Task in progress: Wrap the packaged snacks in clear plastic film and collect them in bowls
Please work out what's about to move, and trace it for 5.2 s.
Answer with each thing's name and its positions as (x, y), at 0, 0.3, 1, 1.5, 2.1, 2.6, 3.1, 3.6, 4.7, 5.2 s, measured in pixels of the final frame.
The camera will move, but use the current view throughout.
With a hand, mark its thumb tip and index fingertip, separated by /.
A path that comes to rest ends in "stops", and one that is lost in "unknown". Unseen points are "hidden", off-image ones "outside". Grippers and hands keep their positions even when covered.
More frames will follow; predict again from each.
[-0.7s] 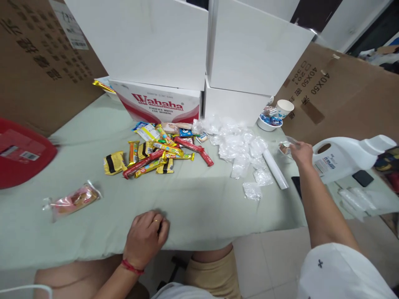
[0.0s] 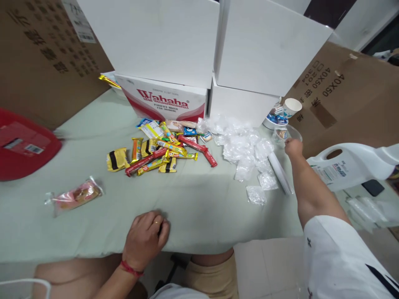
clear plastic film sheet: (244, 170) (244, 170) (231, 177) (205, 211) (224, 233) (217, 228) (211, 217) (229, 240) (205, 235) (223, 222)
left hand: (164, 218)/(164, 227) (164, 219)/(164, 228) (163, 219)/(164, 226) (190, 217)/(188, 221) (187, 242)/(191, 244) (204, 246)/(202, 240) (163, 230)/(163, 230) (182, 248)/(186, 244) (182, 223)/(180, 228) (167, 214)/(182, 220)
right hand: (287, 144)/(285, 143) (286, 138)/(287, 134) (241, 183)/(246, 180) (219, 213)/(222, 212) (225, 204)/(228, 201) (231, 197)/(233, 198) (251, 196)/(252, 195) (244, 197)/(247, 197) (237, 205)/(240, 203) (231, 218)/(231, 212)

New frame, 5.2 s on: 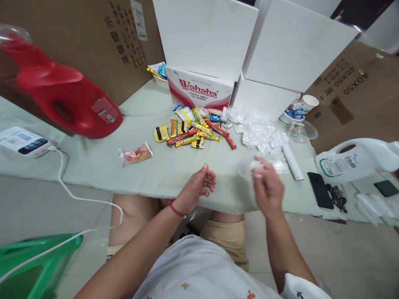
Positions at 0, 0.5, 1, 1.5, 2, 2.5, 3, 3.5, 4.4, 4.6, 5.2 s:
clear plastic film sheet: (249, 170) (227, 178) (230, 180) (227, 183) (221, 184) stops
red sausage stick: (231, 141) (231, 141) (231, 141) (231, 141) (228, 140) (217, 131) (198, 127) (219, 130) (221, 171) (218, 170) (218, 173)
red sausage stick: (218, 130) (218, 130) (218, 130) (218, 130) (218, 130) (212, 125) (197, 122) (219, 126) (219, 174) (215, 173) (214, 175)
yellow snack bar: (202, 128) (202, 128) (202, 128) (202, 128) (202, 128) (202, 128) (207, 131) (213, 135) (219, 181) (214, 178) (214, 181)
left hand: (208, 164)/(213, 176) (204, 172)/(203, 179) (221, 172)/(226, 171) (202, 175)/(201, 163) stops
right hand: (253, 174)/(252, 171) (221, 207)/(213, 197) (243, 175)/(247, 173) (259, 172)/(259, 171) (234, 149)/(237, 146) (217, 136)/(221, 133) (204, 132)/(207, 127) (220, 138)/(223, 137) (219, 176)/(225, 174) (218, 183)/(221, 173) (215, 176)/(214, 167)

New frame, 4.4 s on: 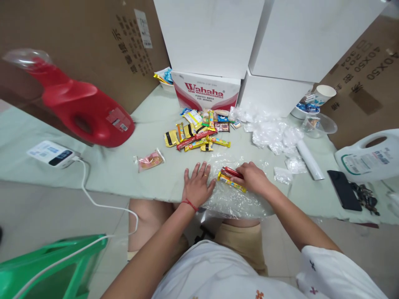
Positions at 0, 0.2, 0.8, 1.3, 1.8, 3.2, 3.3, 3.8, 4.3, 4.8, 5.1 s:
clear plastic film sheet: (240, 191) (240, 191) (240, 191) (240, 191) (240, 191) (240, 174) (241, 174) (238, 172) (234, 178) (237, 180) (241, 181)
red sausage stick: (231, 177) (227, 176) (226, 178) (246, 176) (246, 176) (246, 176) (246, 176) (246, 176) (237, 175) (237, 176) (244, 177)
yellow snack bar: (219, 142) (219, 142) (219, 142) (225, 142) (230, 179) (243, 180) (243, 180) (243, 180) (228, 180) (227, 179) hidden
left hand: (214, 180)/(211, 166) (214, 179)/(211, 166) (213, 179)/(210, 165) (211, 179)/(209, 165) (211, 178)/(209, 166) (229, 181)/(236, 174) (237, 185)/(244, 179) (233, 182)/(241, 177) (200, 176)/(207, 174) (216, 167)/(216, 170) (234, 177)/(235, 182)
right hand: (231, 178)/(236, 176) (230, 186)/(233, 174) (227, 178)/(226, 169) (228, 146)/(227, 144) (236, 184)/(233, 175) (260, 177)/(262, 182) (261, 170)/(259, 167) (237, 163)/(236, 163) (233, 192)/(224, 183) (233, 191)/(224, 184) (234, 196)/(228, 192)

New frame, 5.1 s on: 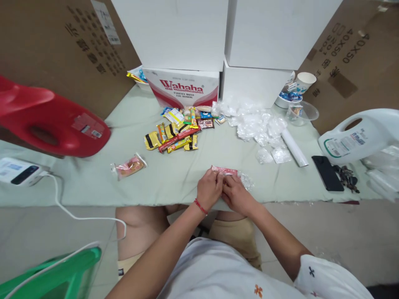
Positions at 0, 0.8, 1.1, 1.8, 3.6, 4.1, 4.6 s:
clear plastic film sheet: (225, 176) (215, 174) (217, 175) (220, 173) (309, 113) hidden hidden
red sausage stick: (225, 169) (219, 169) (223, 168) (223, 168) (301, 117) hidden hidden
left hand: (221, 173)/(222, 177) (222, 182)/(226, 179) (196, 186)/(203, 182) (208, 191)/(219, 181) (199, 173)/(195, 169) (202, 174)/(200, 169) (203, 175)/(200, 170)
right hand: (222, 192)/(216, 189) (226, 170)/(224, 174) (215, 182)/(215, 172) (222, 183)/(213, 177) (300, 124)/(304, 121) unknown

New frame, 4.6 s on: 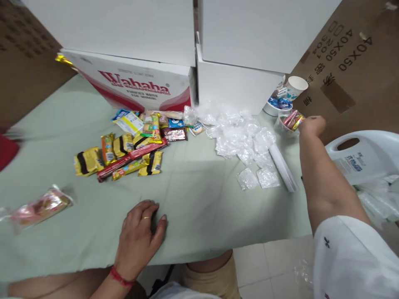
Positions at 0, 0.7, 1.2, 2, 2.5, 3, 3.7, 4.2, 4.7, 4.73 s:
clear plastic film sheet: hidden (234, 142) (215, 168) (162, 186) (158, 194) (172, 201) (185, 202) (166, 195) (161, 220) (164, 222)
folded clear plastic film: hidden hidden (227, 151) (206, 168) (220, 166) (225, 170) stops
left hand: (164, 214)/(161, 207) (161, 216)/(162, 212) (163, 218)/(162, 214) (166, 192)/(164, 189) (155, 200)/(156, 202) (141, 201)/(148, 209) (164, 214)/(157, 223) (119, 226)/(148, 212) (156, 237)/(153, 233) (157, 238)/(155, 234)

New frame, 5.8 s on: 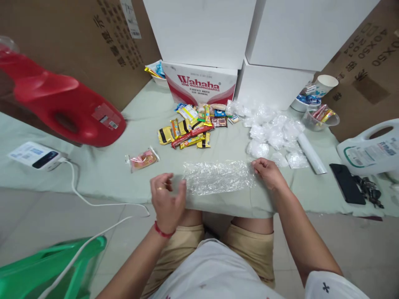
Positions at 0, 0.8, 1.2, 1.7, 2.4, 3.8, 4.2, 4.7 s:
clear plastic film sheet: (218, 177) (215, 180) (231, 184) (234, 186) (215, 183) (226, 178) (220, 179) (221, 182)
left hand: (189, 180)/(179, 175) (242, 189)/(236, 195) (203, 196)/(202, 196) (226, 173)/(223, 179) (183, 169)/(184, 180) (207, 167)/(208, 159) (199, 168)/(201, 155) (199, 173)/(199, 155)
right hand: (250, 161)/(254, 167) (244, 187)/(248, 172) (259, 170)/(258, 176) (252, 193)/(252, 185) (244, 161)/(243, 168) (242, 152)/(244, 159) (248, 175)/(250, 172) (251, 186)/(252, 183)

